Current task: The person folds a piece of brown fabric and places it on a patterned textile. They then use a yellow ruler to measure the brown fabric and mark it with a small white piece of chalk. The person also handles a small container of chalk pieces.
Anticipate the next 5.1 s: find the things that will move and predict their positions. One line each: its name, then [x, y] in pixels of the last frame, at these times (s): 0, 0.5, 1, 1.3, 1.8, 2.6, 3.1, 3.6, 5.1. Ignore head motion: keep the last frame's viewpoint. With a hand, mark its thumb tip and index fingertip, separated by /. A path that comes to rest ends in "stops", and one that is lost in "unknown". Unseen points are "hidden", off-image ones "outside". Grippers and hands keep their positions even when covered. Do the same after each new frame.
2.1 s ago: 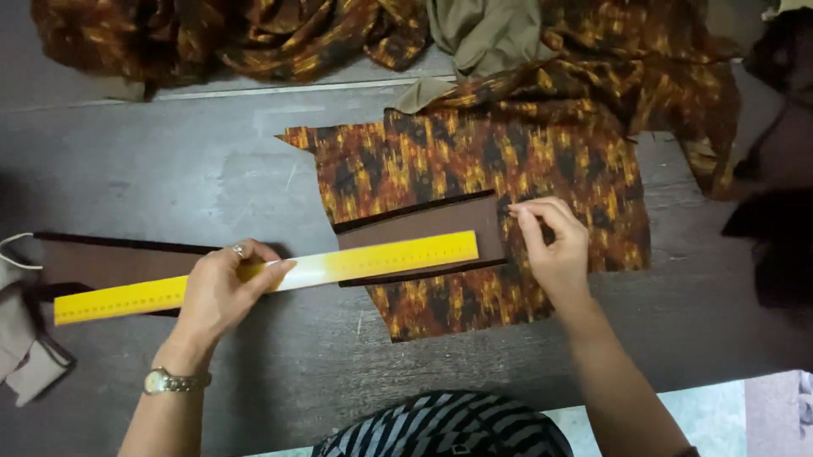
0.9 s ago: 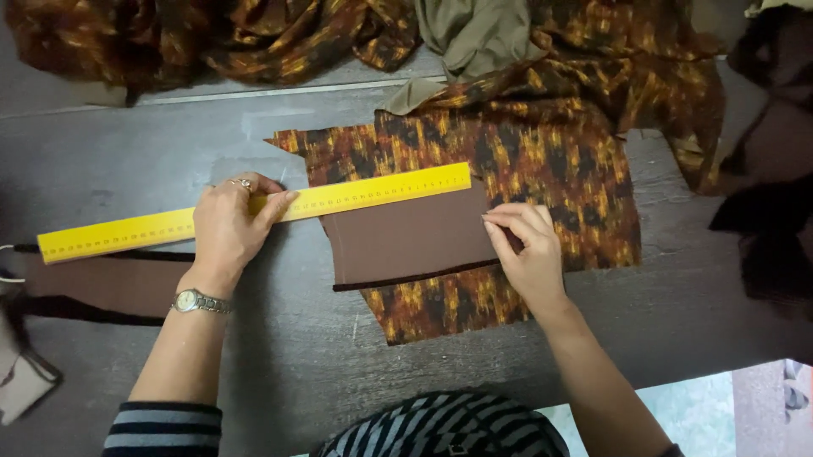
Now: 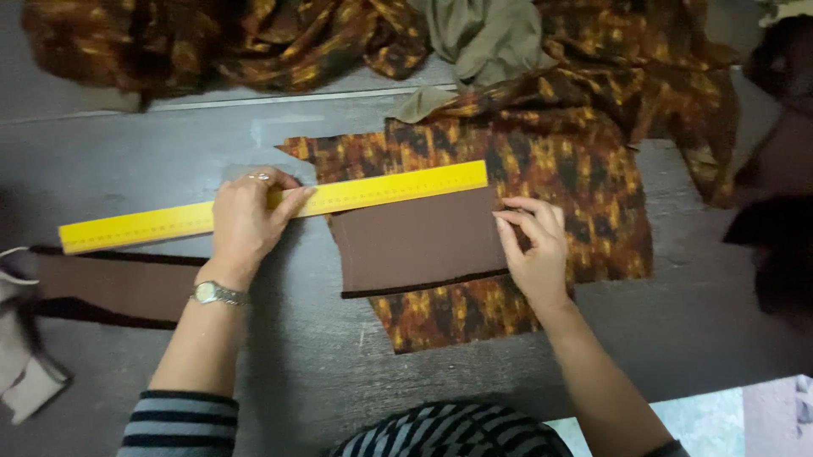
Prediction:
yellow ruler: [276, 206] [280, 205] [277, 207] [273, 210] [238, 273] [247, 338] [258, 315] [286, 305] [345, 333]
brown fabric piece with dark edges: [419, 241] [419, 241] [419, 241] [419, 241] [419, 241] [417, 249] [429, 297] [516, 221] [457, 269]
left hand: [309, 191]/[296, 192] [311, 193]/[297, 193] [312, 192]/[296, 192] [311, 192]/[295, 193] [251, 236]/[242, 239] [248, 311]/[246, 313] [271, 291]/[255, 288] [297, 300]/[282, 296] [492, 323]/[505, 302]
right hand: [501, 218]/[494, 215] [502, 217]/[496, 216] [503, 217]/[496, 215] [503, 219]/[496, 216] [506, 231]/[498, 226] [435, 220]/[435, 211] [436, 241]/[409, 233] [538, 203]/[531, 190] [477, 258]/[511, 297]

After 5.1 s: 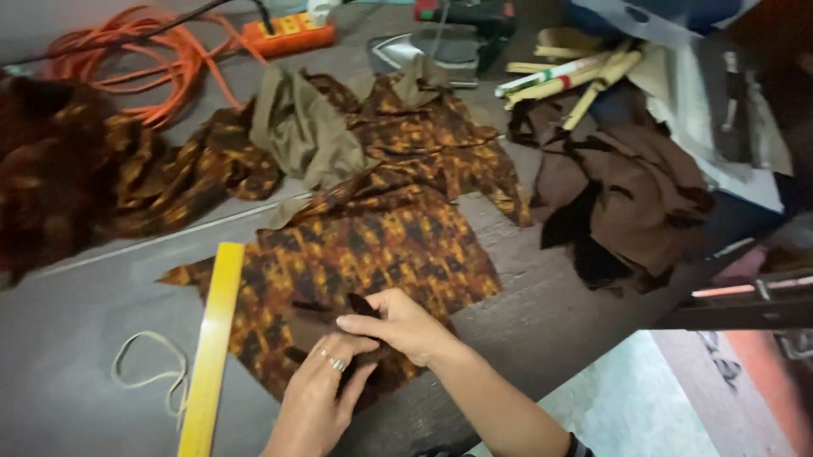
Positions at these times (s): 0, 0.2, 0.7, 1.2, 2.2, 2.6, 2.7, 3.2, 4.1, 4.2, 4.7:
yellow ruler: [207, 374] [207, 374] [207, 374] [207, 374] [179, 398] [168, 426] [168, 437] [198, 400] [196, 390] [191, 391] [175, 394]
brown fabric piece with dark edges: [328, 329] [342, 320] [340, 279] [334, 304] [322, 299] stops
small crumpled brown and black fabric scrap: hidden hidden [384, 252] [438, 261] [403, 272] [407, 272] [406, 271] [405, 272] [407, 271] [409, 269] [404, 277]
left hand: [370, 364]/[375, 342] [346, 357]/[350, 334] [338, 330]/[340, 323] [345, 373]/[338, 365] [207, 394]/[187, 395] [204, 399]/[207, 393] [223, 396]/[225, 389] [261, 361]/[261, 355] [261, 355]/[262, 349] [260, 354]/[262, 348] [257, 352]/[254, 349]
right hand: [339, 314]/[373, 335] [359, 304]/[381, 321] [396, 238]/[395, 246] [451, 245]/[444, 231] [375, 297]/[389, 292] [392, 286]/[393, 291] [387, 286]/[394, 291] [385, 289]/[392, 290] [386, 287]/[392, 286] [385, 287]/[392, 278] [317, 374]/[313, 346]

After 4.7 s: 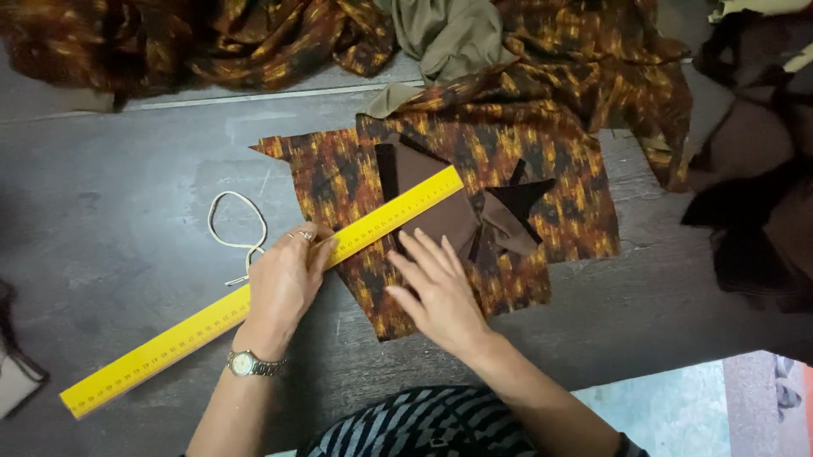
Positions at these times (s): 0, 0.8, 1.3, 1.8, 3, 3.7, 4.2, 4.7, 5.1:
yellow ruler: [267, 289] [264, 281] [272, 271] stops
right hand: [390, 287]/[390, 258] [355, 310]/[354, 292] [364, 300]/[360, 286] [370, 287]/[373, 256] [371, 298]/[369, 269] stops

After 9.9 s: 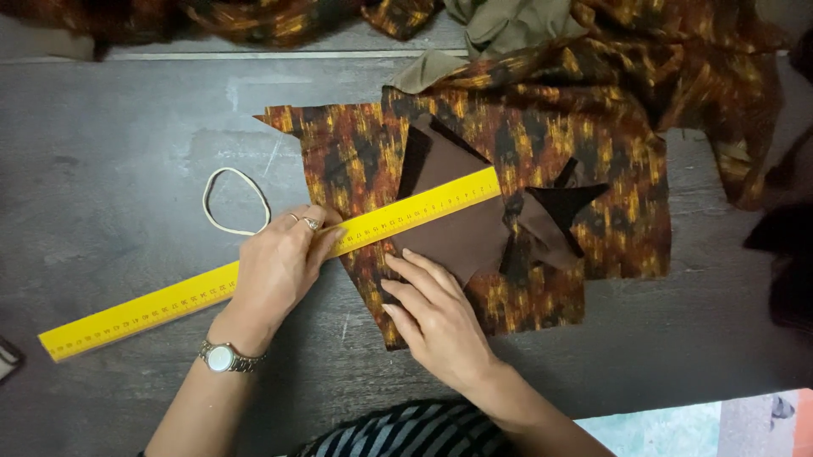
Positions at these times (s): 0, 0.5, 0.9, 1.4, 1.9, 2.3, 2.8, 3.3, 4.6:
yellow ruler: [274, 263] [269, 266] [261, 269] [251, 284] [250, 297] [271, 276] [271, 274] hidden [105, 279]
brown fabric piece with dark edges: [450, 203] [450, 203] [450, 203] [450, 203] [450, 203] [456, 206] [643, 209] outside hidden
small crumpled brown and black fabric scrap: [554, 221] [554, 221] [554, 221] [558, 222] [552, 210] [553, 205] [729, 234] outside hidden
left hand: [337, 232]/[331, 227] [338, 235]/[335, 225] [339, 237]/[338, 226] [289, 237]/[289, 227] [250, 278]/[251, 269] [265, 265]/[264, 263] [261, 266]/[262, 263] unknown
right hand: [388, 305]/[383, 281] [518, 272]/[510, 260] [580, 257]/[583, 239] [563, 233]/[539, 222] [516, 224]/[521, 235] [526, 230]/[541, 236] [748, 210]/[768, 223] outside [613, 207]/[604, 206]

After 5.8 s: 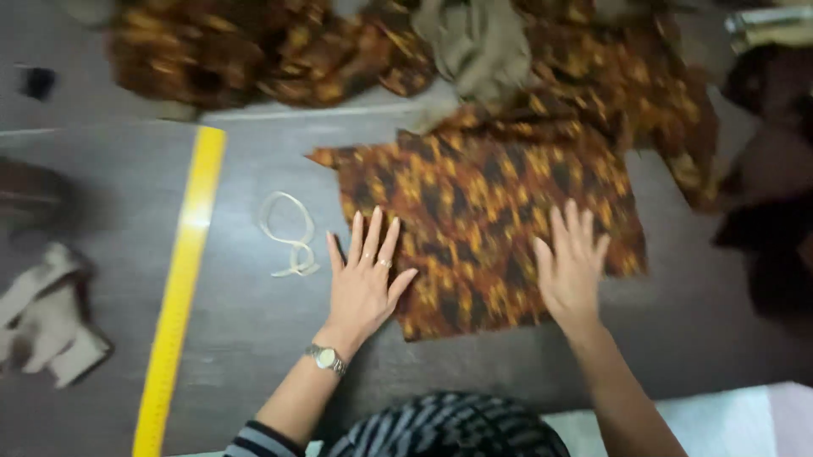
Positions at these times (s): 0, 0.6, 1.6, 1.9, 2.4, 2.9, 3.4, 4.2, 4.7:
small round container of chalk pieces: hidden outside outside outside outside outside [409, 48] [422, 156] [432, 163]
bunched orange-brown patterned fabric: [241, 51] [241, 51] [249, 42] [249, 50] [226, 26] stops
left hand: [414, 271]/[397, 221] [263, 229]/[229, 197] [274, 177]/[248, 154] [278, 174]/[259, 155] [285, 174]/[263, 153] [257, 167]/[233, 149] [252, 165]/[236, 147] [347, 177]/[348, 159] [411, 153]/[409, 147]
right hand: [538, 245]/[553, 210] [489, 184]/[487, 167] outside outside [28, 3]/outside outside [396, 97]/outside [410, 206]/[411, 111] [452, 159]/[460, 148]

